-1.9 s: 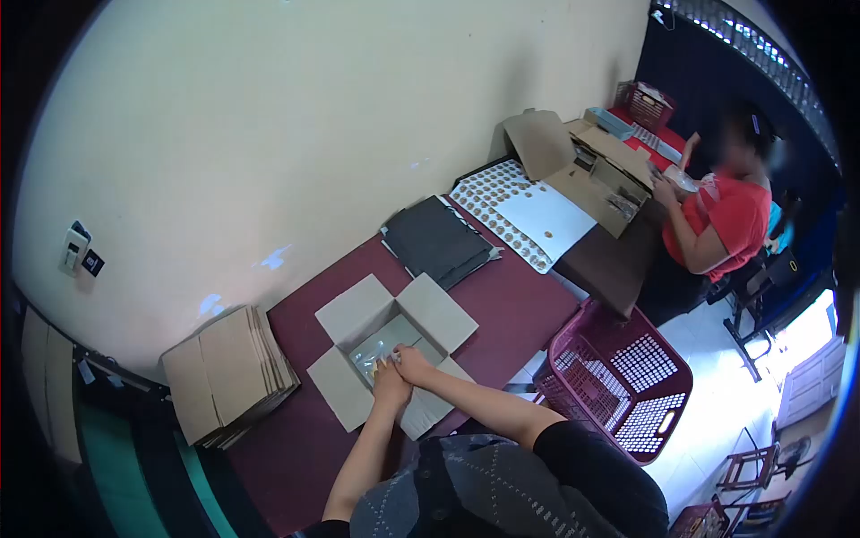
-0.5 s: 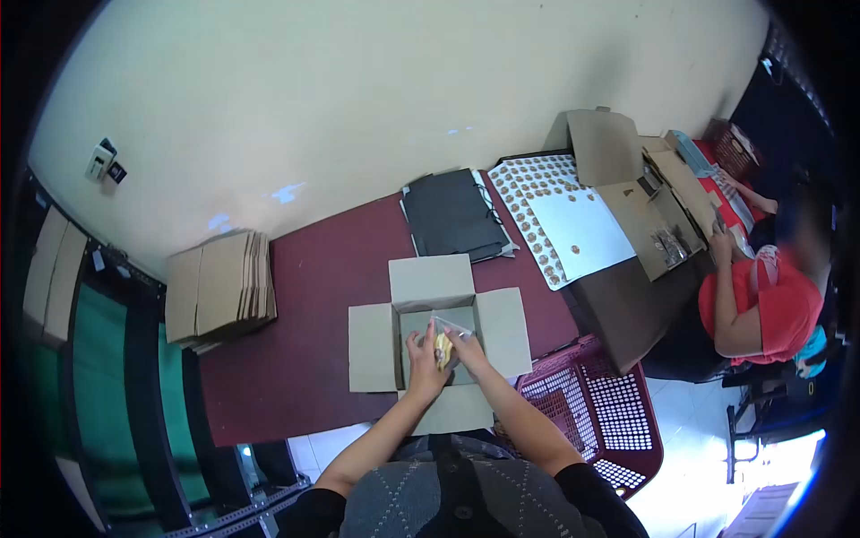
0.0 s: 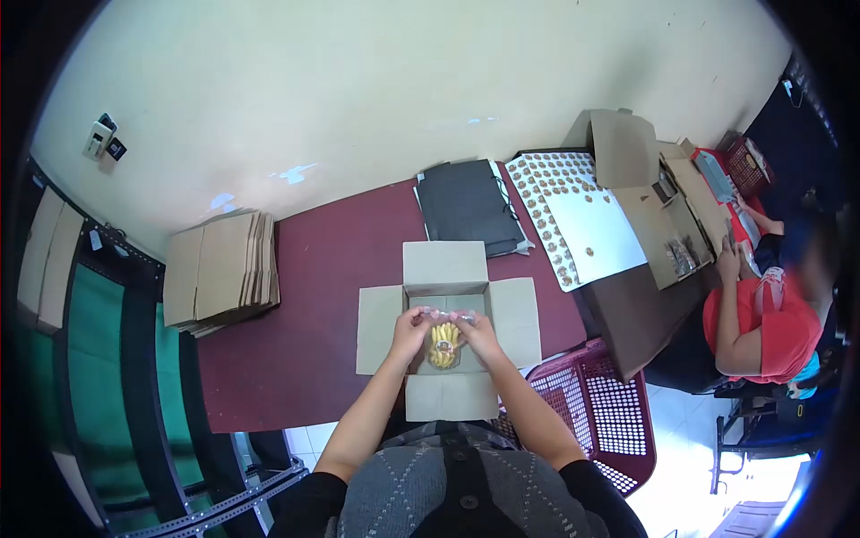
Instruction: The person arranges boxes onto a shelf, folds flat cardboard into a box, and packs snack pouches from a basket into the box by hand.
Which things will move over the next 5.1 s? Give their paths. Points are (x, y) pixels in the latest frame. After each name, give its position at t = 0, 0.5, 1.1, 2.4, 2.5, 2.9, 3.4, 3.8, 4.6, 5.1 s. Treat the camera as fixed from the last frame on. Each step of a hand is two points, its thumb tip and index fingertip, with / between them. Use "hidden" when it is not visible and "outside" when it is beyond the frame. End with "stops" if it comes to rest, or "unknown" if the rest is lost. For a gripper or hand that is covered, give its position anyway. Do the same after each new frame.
clear pouch of yellow snack sticks: (443, 342) (438, 326) (402, 320) (419, 310) (424, 311) (429, 314) (430, 318) (434, 313) (431, 314) (423, 311)
left hand: (436, 313)/(436, 312) (415, 316)/(414, 303) (405, 313)/(406, 301) (428, 308)/(420, 290) (425, 308)/(427, 295) (424, 311)/(421, 298) (428, 316)/(421, 303) (423, 314)/(416, 300) (425, 328)/(421, 308) (429, 327)/(406, 300)
right hand: (452, 317)/(449, 318) (451, 298)/(440, 300) (406, 300)/(408, 278) (450, 293)/(446, 291) (441, 295)/(436, 295) (435, 306)/(432, 311) (438, 311)/(434, 313) (440, 308)/(435, 310) (439, 324)/(448, 297) (427, 323)/(428, 308)

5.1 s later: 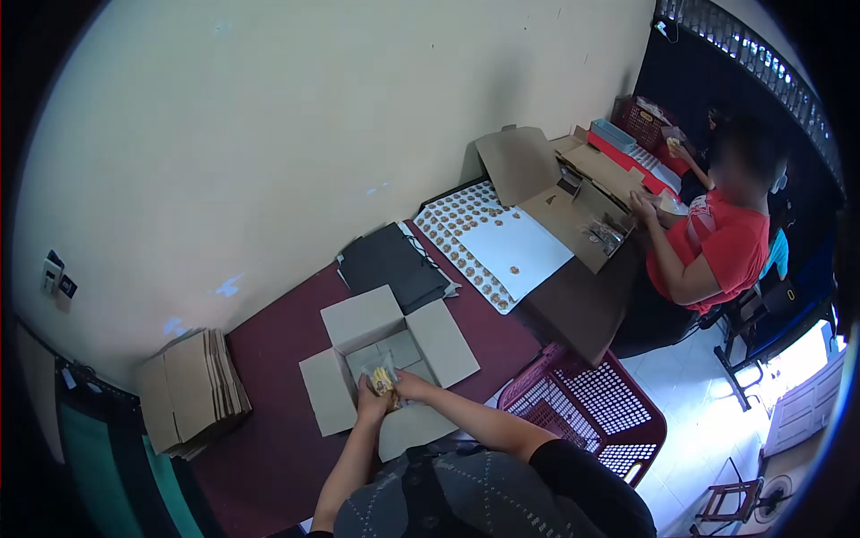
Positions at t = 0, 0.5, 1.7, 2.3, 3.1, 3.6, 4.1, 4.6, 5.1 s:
clear pouch of yellow snack sticks: (379, 378) (383, 374) (368, 378) (354, 389) (336, 392) stops
left hand: (391, 391)/(362, 374) (387, 391)/(369, 368) (394, 400)/(383, 387) (377, 403)/(367, 399) (476, 381)/(481, 361) (561, 420)/(568, 388) (557, 441)/(563, 404) (561, 424)/(552, 402) (575, 450)/(574, 427)
right hand: (386, 387)/(382, 374) (383, 389)/(382, 383) (395, 396)/(390, 394) (381, 395)/(376, 392) (533, 405)/(527, 399) (571, 461)/(575, 452) (568, 480)/(570, 475) (586, 472)/(588, 468) (583, 468)/(579, 468)

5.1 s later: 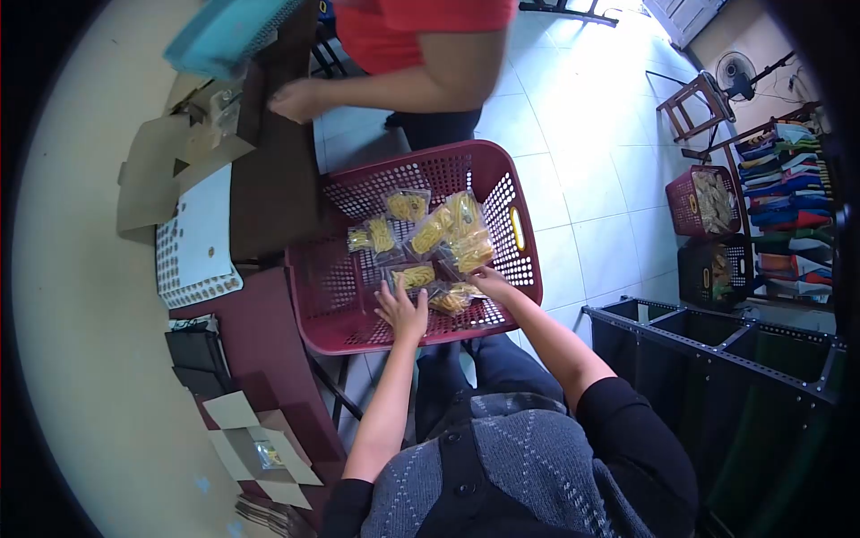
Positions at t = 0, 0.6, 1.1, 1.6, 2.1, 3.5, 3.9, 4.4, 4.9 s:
clear pouch of yellow snack sticks: (453, 299) (457, 302) (440, 265) (326, 357) (264, 494) (246, 513) (251, 516) (242, 518) (242, 529)
left hand: (420, 291)/(392, 276) (455, 294)/(454, 297) (432, 273)/(421, 264) (330, 369)/(331, 347) (270, 505)/(263, 491) (246, 522)/(241, 514) (249, 512)/(247, 511) (234, 533)/(227, 521) (256, 537)/(236, 520)
right hand: (465, 278)/(468, 273) (464, 300)/(476, 290) (451, 274)/(447, 264) (347, 358)/(332, 314) (274, 497)/(265, 486) (235, 505)/(244, 501) (240, 515)/(239, 512) (215, 503)/(220, 499) (237, 525)/(218, 512)

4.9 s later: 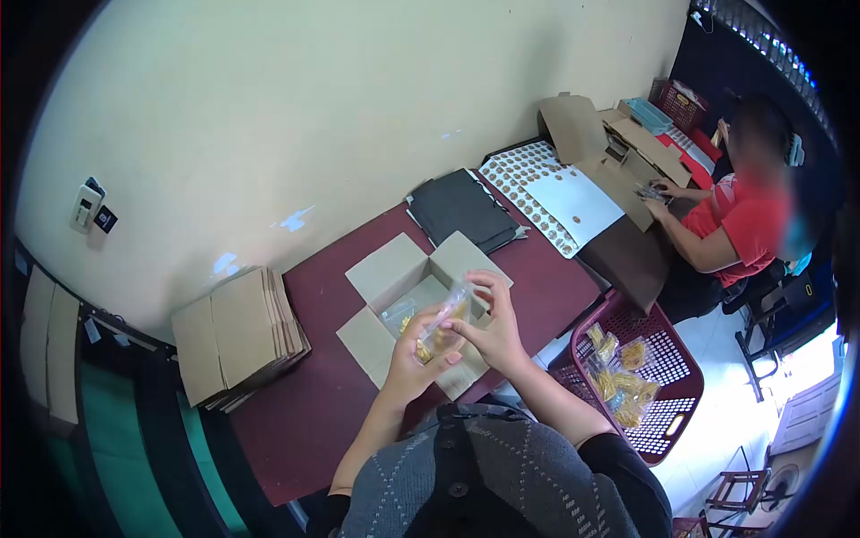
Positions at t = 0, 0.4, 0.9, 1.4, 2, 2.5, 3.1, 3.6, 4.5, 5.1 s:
clear pouch of yellow snack sticks: (443, 327) (452, 336) (463, 343) (460, 325) (441, 324) (468, 327) (463, 282) (421, 317) (431, 315) (431, 315)
left hand: (459, 355)/(447, 314) (437, 332)/(447, 330) (434, 346)/(439, 342) (423, 334)/(415, 315) (443, 334)/(433, 313) (465, 358)/(452, 325) (442, 345)/(436, 333) (432, 345)/(417, 330) (487, 353)/(482, 326) (594, 374)/(600, 362)
right hand: (450, 318)/(467, 287) (461, 333)/(446, 320) (477, 325)/(465, 322) (481, 296)/(472, 293) (457, 319)/(458, 294) (496, 287)/(488, 295) (456, 236)/(458, 231) (428, 328)/(424, 307) (527, 337)/(531, 317) (623, 397)/(628, 387)

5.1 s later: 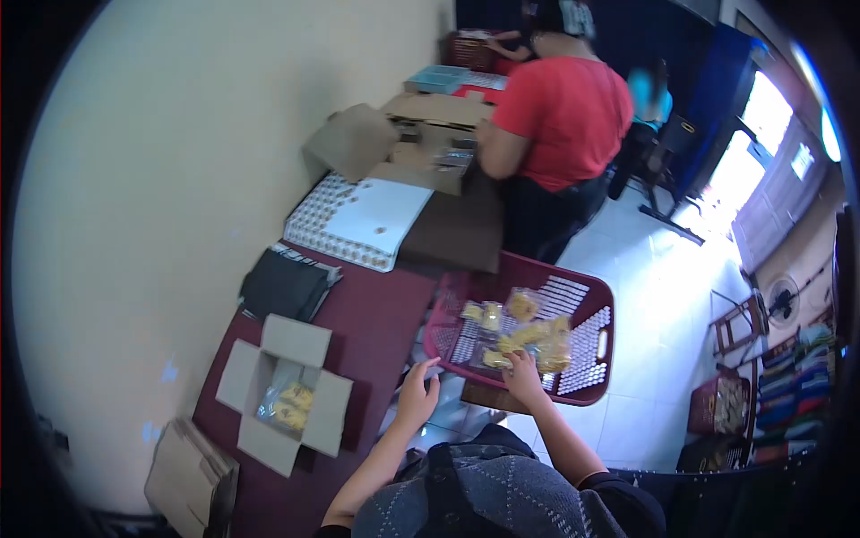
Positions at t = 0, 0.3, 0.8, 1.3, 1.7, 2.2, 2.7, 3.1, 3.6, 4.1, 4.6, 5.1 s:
clear pouch of yellow snack sticks: (511, 347) (511, 347) (511, 347) (512, 348) (524, 337) (540, 328) (443, 348) (338, 404) (286, 444) (248, 443) (242, 429) (251, 436)
left hand: (438, 377)/(438, 362) (520, 353)/(521, 342) (517, 353)/(515, 348) (511, 361)/(501, 363) (513, 337)/(518, 353) (541, 346)/(530, 328) (461, 368)/(434, 358) (341, 416)/(329, 405) (280, 456)/(280, 446) (243, 455)/(246, 445) (241, 436)/(236, 429) (251, 438)/(247, 428)
right hand: (506, 368)/(507, 355) (568, 365)/(570, 355) (569, 364)/(567, 362) (521, 361)/(522, 357) (534, 352)/(532, 349) (550, 334)/(553, 333) (474, 332)/(471, 323) (346, 408)/(350, 406) (292, 445)/(293, 444) (250, 445)/(256, 447) (241, 427)/(248, 430) (246, 407)/(245, 410)

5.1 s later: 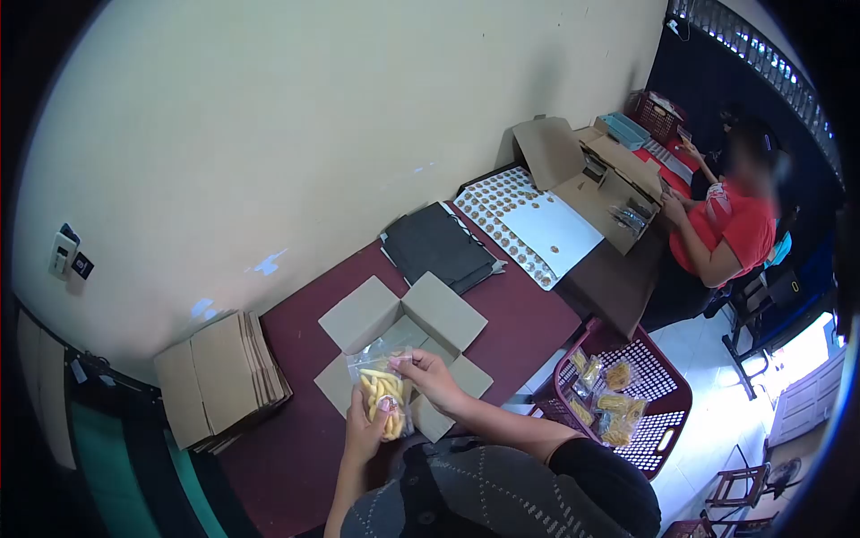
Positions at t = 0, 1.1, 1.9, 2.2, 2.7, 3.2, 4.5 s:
clear pouch of yellow snack sticks: (383, 395) (392, 386) (407, 396) (411, 398) (415, 363) (408, 329) (401, 345)
left hand: (386, 399)/(379, 384) (388, 398)/(376, 373) (386, 401)/(392, 397) (384, 398)/(388, 392) (425, 397)/(400, 367) (422, 379)/(412, 349) (399, 344)/(401, 337)
right hand: (396, 364)/(388, 364) (389, 391)/(379, 371) (411, 377)/(408, 375) (417, 375)/(414, 376) (441, 337)/(431, 324) (416, 352)/(410, 321) (408, 339)/(404, 331)

